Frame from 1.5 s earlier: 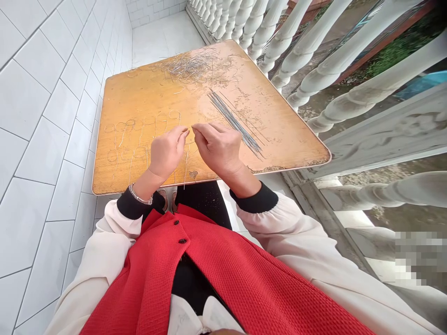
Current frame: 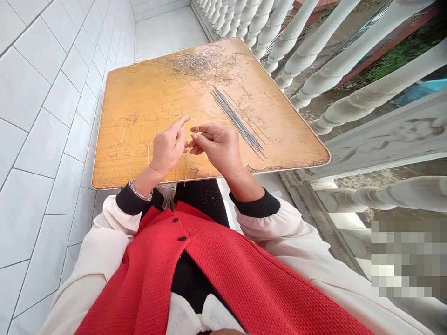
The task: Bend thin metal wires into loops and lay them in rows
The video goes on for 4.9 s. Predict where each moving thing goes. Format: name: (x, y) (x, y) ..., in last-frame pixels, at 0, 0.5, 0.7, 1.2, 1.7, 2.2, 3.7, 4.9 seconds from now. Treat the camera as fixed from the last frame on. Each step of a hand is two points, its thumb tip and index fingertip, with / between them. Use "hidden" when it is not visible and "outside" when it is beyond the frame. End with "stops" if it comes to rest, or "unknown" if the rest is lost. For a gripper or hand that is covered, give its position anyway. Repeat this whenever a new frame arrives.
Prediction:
left hand: (184, 124)/(192, 119) (193, 124)/(191, 130) (188, 119)/(190, 131) (185, 117)/(185, 129) (190, 121)/(184, 131) (202, 127)/(195, 135) (187, 140)/(191, 128) (197, 145)/(201, 141)
right hand: (186, 131)/(188, 133) (187, 137)/(183, 140) (188, 143)/(184, 136) (196, 148)/(183, 142) (200, 162)/(190, 159) (195, 135)/(193, 144) (192, 132)/(199, 141) (192, 132)/(197, 141)

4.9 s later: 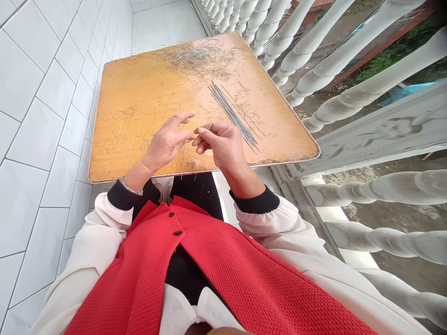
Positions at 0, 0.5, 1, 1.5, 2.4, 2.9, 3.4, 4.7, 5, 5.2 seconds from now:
thin metal wire: (189, 140) (191, 139) (194, 137) (200, 135) (200, 146) (205, 141) (204, 140) (210, 141) stops
left hand: (195, 137)/(199, 134) (186, 141)/(188, 114) (186, 126)/(190, 130) (186, 115)/(185, 124) (179, 140)/(186, 136) (186, 150)/(196, 131) (199, 131)/(196, 131) (203, 120)/(210, 105) (202, 124)/(205, 113) (207, 120)/(207, 125)
right hand: (190, 125)/(195, 134) (192, 124)/(194, 132) (192, 126)/(195, 134) (196, 126)/(201, 133) (209, 142)/(202, 140) (203, 158)/(201, 154) (202, 157)/(198, 155) (206, 137)/(205, 133) (208, 142)/(206, 133) (208, 145)/(203, 137)

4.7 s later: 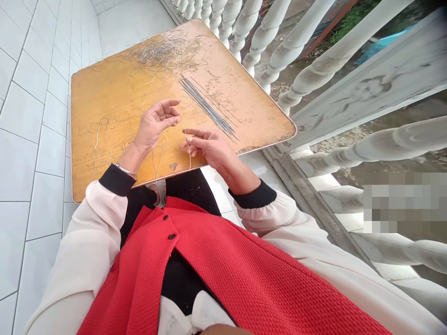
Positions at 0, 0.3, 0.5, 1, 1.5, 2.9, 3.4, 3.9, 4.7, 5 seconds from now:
thin metal wire: (187, 140) (190, 140) (188, 137) (184, 138) (186, 132) (186, 142) (187, 139) (183, 137) (183, 137) (176, 132)
left hand: (177, 120)/(180, 105) (176, 124)/(177, 114) (179, 121)/(181, 125) (181, 121)/(181, 130) (177, 127)/(181, 132) (176, 126)/(175, 132) (168, 130)/(166, 133) (158, 148)/(163, 146) (162, 140)/(164, 138) (173, 133)/(175, 136)
right hand: (182, 137)/(182, 133) (186, 141)/(183, 132) (187, 145)/(180, 136) (184, 140)/(183, 140) (191, 136)/(185, 132) (180, 138)/(183, 139) (189, 137)/(184, 130) (190, 134)/(184, 132) (179, 132)/(174, 130) (175, 128)/(175, 131)

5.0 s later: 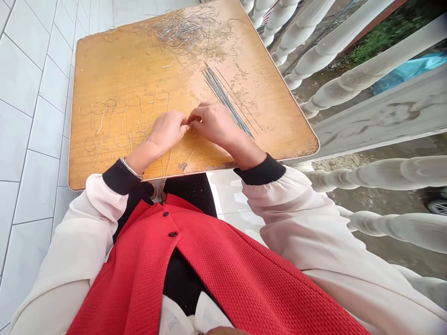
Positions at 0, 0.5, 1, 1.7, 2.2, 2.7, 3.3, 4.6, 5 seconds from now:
thin metal wire: (189, 126) (200, 117) (207, 121) (202, 125) (202, 130) (200, 136) (191, 132) (191, 140) (192, 141)
left hand: (185, 127)/(186, 130) (190, 115)/(190, 121) (198, 113)/(199, 114) (194, 118)/(196, 120) (199, 119)/(196, 123) (177, 111)/(178, 111) (165, 132)/(172, 131) (182, 136)/(196, 126) (170, 123)/(184, 116)
right hand: (188, 121)/(187, 125) (203, 108)/(202, 117) (204, 112)/(205, 123) (197, 120)/(198, 128) (194, 121)/(197, 130) (190, 128)/(196, 131) (197, 127)/(194, 129) (192, 171)/(181, 163) (197, 173)/(187, 171)

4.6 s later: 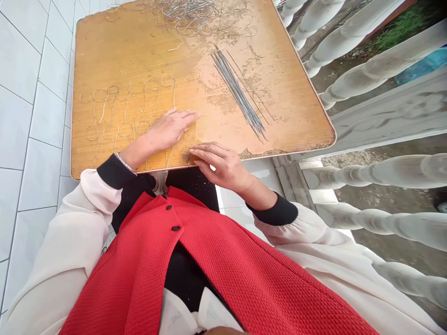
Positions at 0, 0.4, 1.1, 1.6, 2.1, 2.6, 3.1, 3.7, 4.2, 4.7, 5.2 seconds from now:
thin metal wire: (196, 131) (197, 132) (199, 121) (204, 124) (204, 127) (198, 127) (207, 122) (207, 120) (204, 112) (203, 110) (199, 110)
left hand: (186, 127)/(201, 116) (175, 113)/(189, 105) (191, 124)/(192, 129) (198, 120)/(200, 125) (185, 101)/(191, 99) (186, 116)/(186, 114) (199, 109)/(194, 109) (206, 110)/(198, 115) (208, 107)/(200, 120) (208, 104)/(201, 119) (199, 105)/(196, 114)
right hand: (196, 163)/(185, 154) (201, 165)/(191, 163) (203, 116)/(198, 118) (196, 108)/(199, 113) (197, 114)/(199, 116) (194, 112)/(192, 115) (202, 97)/(200, 106) (207, 104)/(201, 99) (208, 104)/(200, 113) (208, 103)/(198, 110) (204, 100)/(200, 106)

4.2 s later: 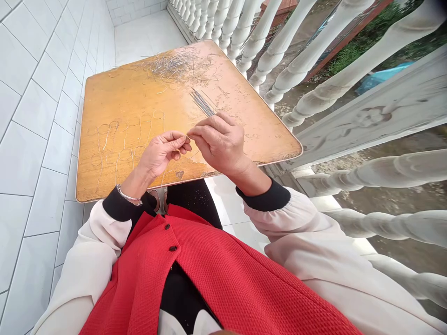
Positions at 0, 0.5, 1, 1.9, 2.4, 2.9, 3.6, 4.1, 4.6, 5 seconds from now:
left hand: (191, 134)/(186, 144) (191, 132)/(188, 143) (185, 132)/(183, 139) (173, 131)/(173, 139) (168, 134)/(165, 131) (183, 145)/(189, 144) (173, 131)/(170, 130) (172, 135)/(172, 140) (176, 140)/(176, 146) (175, 136)/(174, 144)
right hand: (191, 131)/(186, 138) (191, 131)/(185, 136) (188, 129)/(186, 133) (188, 140)/(189, 148) (188, 140)/(190, 148) (188, 140)/(191, 147) (189, 140)/(193, 147) (200, 152)/(195, 148) (186, 140)/(181, 148) (189, 133)/(191, 151)

